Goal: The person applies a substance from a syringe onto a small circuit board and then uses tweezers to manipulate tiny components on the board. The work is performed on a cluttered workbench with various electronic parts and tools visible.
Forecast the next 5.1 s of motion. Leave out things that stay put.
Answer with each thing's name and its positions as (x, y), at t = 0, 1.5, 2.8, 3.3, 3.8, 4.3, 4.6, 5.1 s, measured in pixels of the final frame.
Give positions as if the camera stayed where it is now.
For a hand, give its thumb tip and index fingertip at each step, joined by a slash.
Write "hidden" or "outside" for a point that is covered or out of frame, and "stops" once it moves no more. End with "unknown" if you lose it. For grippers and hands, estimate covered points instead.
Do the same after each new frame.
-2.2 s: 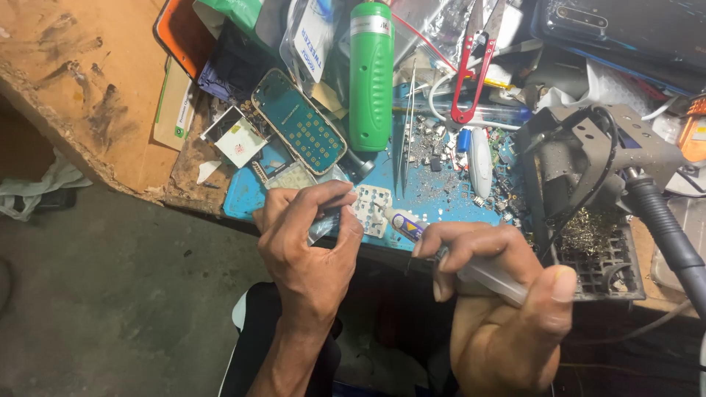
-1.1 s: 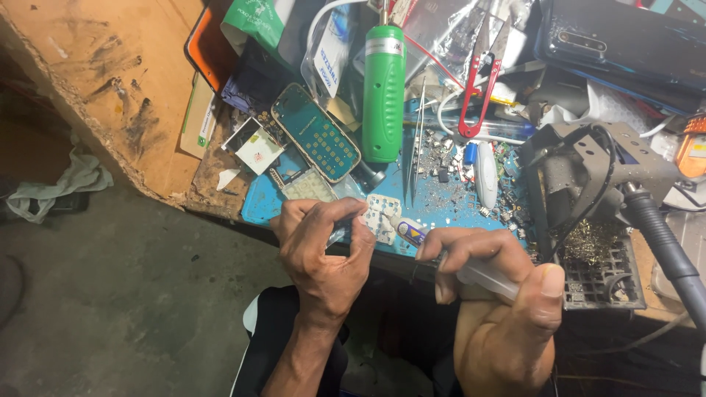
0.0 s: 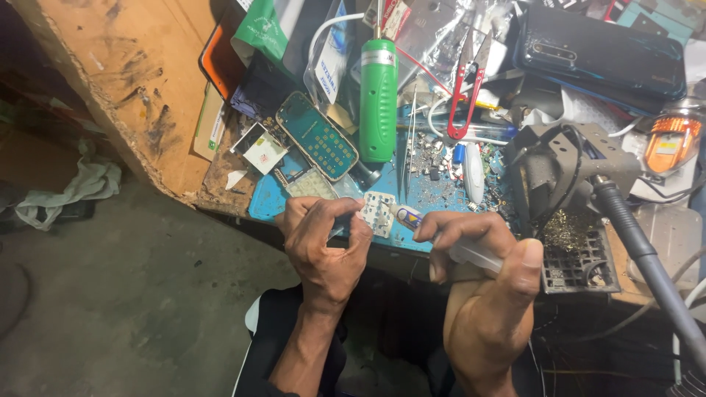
flux syringe with purple label: (452, 245) (454, 250) (442, 248) (441, 252) (438, 254) (437, 256) (439, 252) (443, 253)
left hand: (364, 217)/(360, 203) (362, 218)/(360, 206) (362, 218)/(360, 204) (362, 219)/(360, 207) (356, 214)/(354, 200) (348, 212)/(342, 200) (358, 215)/(351, 204) (364, 216)/(355, 207)
right hand: (545, 248)/(443, 250) (536, 261)/(435, 254) (526, 252)/(428, 252) (527, 254)/(432, 263) (509, 261)/(422, 263) (515, 265)/(422, 264) (517, 253)/(430, 259) (528, 258)/(437, 261)

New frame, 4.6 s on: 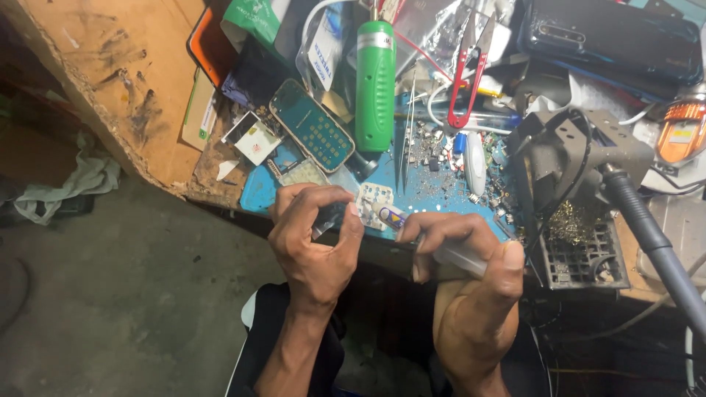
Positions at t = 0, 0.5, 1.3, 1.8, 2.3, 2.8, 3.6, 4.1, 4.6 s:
flux syringe with purple label: (439, 246) (444, 247) (433, 253) (439, 254) (441, 254) (409, 261) (459, 262) (434, 271) (474, 252)
small white keypad board: (374, 205) (372, 208) (374, 206) (374, 205) (372, 207) (363, 200) (383, 185) (381, 188) (376, 194)
left hand: (355, 209)/(347, 197) (361, 210)/(351, 200) (362, 210)/(353, 202) (359, 210)/(351, 200) (350, 204)/(340, 193) (358, 209)/(351, 192) (371, 199)/(359, 175) (373, 201)/(358, 169) (369, 202)/(360, 169)
right hand: (523, 246)/(430, 254) (535, 251)/(437, 256) (520, 260)/(418, 265) (522, 261)/(424, 260) (522, 260)/(422, 263) (492, 291)/(397, 278) (584, 299)/(462, 271) (547, 325)/(423, 283) (585, 280)/(467, 263)

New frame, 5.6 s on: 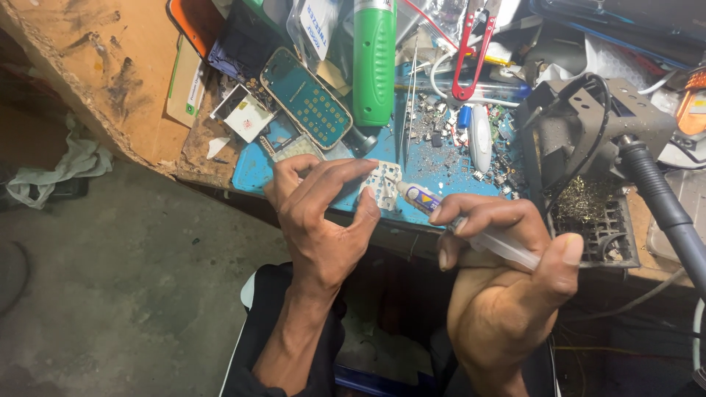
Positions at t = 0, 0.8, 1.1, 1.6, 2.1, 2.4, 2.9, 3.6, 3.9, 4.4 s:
flux syringe with purple label: (474, 232) (468, 225) (462, 226) (468, 222) (489, 225) (486, 236) (482, 247) (477, 244) stops
right hand: (594, 248)/(468, 239) (582, 237)/(458, 235) (566, 233)/(448, 239) (574, 232)/(452, 239) (617, 245)/(485, 240) (611, 251)/(474, 250) (603, 261)/(466, 260) (595, 262)/(464, 254) (598, 269)/(460, 259) (593, 261)/(459, 258)

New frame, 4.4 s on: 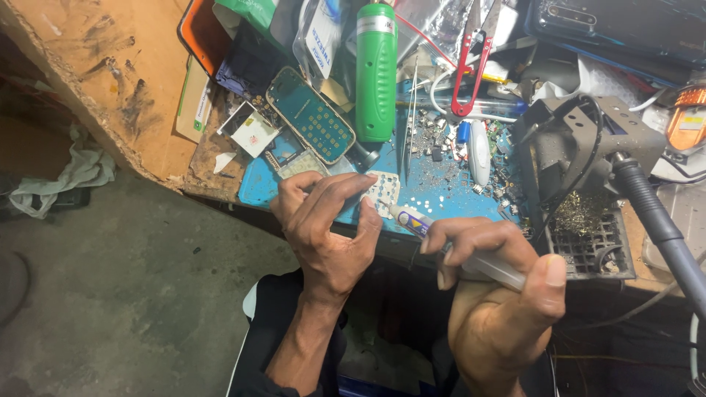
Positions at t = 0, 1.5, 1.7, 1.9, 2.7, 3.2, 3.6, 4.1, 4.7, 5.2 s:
flux syringe with purple label: (466, 254) (460, 254) (472, 254) (466, 257) (453, 248) (456, 234) (427, 194) (428, 180) (368, 163) (395, 111)
left hand: (372, 201)/(372, 182) (371, 197)/(358, 171) (371, 196)/(358, 172) (371, 196)/(358, 171) (370, 192)/(350, 166) (360, 189)/(341, 166) (383, 197)/(367, 180) (426, 217)/(408, 188) (379, 192)/(351, 153) (408, 154)/(370, 106)
right hand: (574, 268)/(453, 266) (573, 270)/(454, 262) (580, 274)/(460, 264) (580, 279)/(458, 267) (547, 268)/(436, 264) (504, 270)/(438, 228) (399, 264)/(399, 204) (422, 256)/(415, 189) (392, 250)/(423, 205) (431, 232)/(432, 216)

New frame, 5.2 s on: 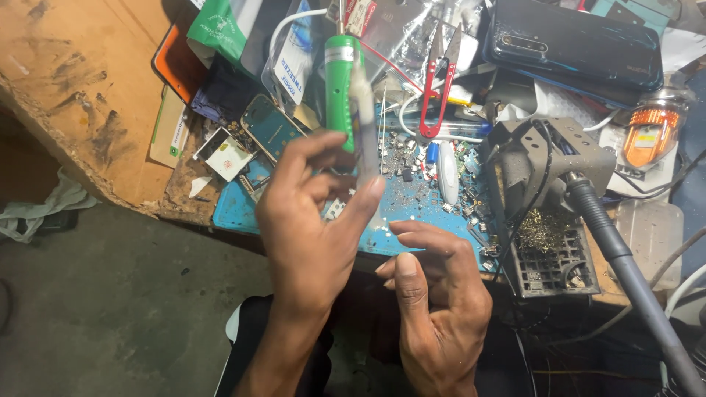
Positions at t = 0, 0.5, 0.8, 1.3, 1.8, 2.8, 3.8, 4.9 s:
flux syringe with purple label: (366, 143) (427, 69) (422, 92) stops
small white keypad board: (336, 207) hidden hidden hidden hidden hidden hidden (350, 214)
metal tweezers: (382, 138) (382, 138) (382, 138) (382, 138) (396, 141) (438, 190) (457, 272) (457, 277)
left hand: (381, 183)/(343, 138) (426, 84)/(411, 68) (413, 93)/(409, 85) (391, 164)/(368, 145) (395, 173)/(374, 147) (392, 209)/(404, 190) (375, 214)/(374, 195) (355, 221)/(333, 197)
right hand: (404, 256)/(406, 240) (411, 260)/(406, 244) (414, 258)/(409, 241) (414, 261)/(406, 245) (412, 260)/(405, 248) (434, 262)/(462, 201) (445, 270)/(452, 247) (445, 268)/(440, 238)

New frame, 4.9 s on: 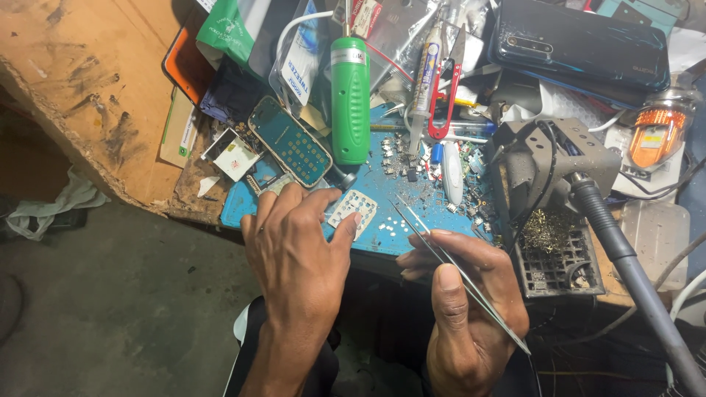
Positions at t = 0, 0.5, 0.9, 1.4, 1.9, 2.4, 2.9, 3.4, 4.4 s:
small white keypad board: (352, 213) (357, 214) (372, 209) (398, 235) (349, 214) (360, 219) (366, 216) (366, 219) (356, 231)
metal tweezers: (460, 276) (462, 274) (468, 267) (461, 268) (459, 278) (472, 288) (462, 288) stops
left hand: (357, 220)/(335, 196) (357, 217)/(341, 203) (364, 217)/(356, 189) (382, 234)/(391, 215) (339, 210)/(336, 191) (355, 215)/(348, 192) (361, 213)/(354, 188) (364, 214)/(353, 191) (348, 211)/(356, 199)
right hand: (447, 267)/(442, 237) (451, 265)/(444, 233) (438, 260)/(443, 225) (413, 255)/(433, 227) (436, 255)/(438, 235) (439, 263)/(446, 246) (435, 271)/(441, 257) stops

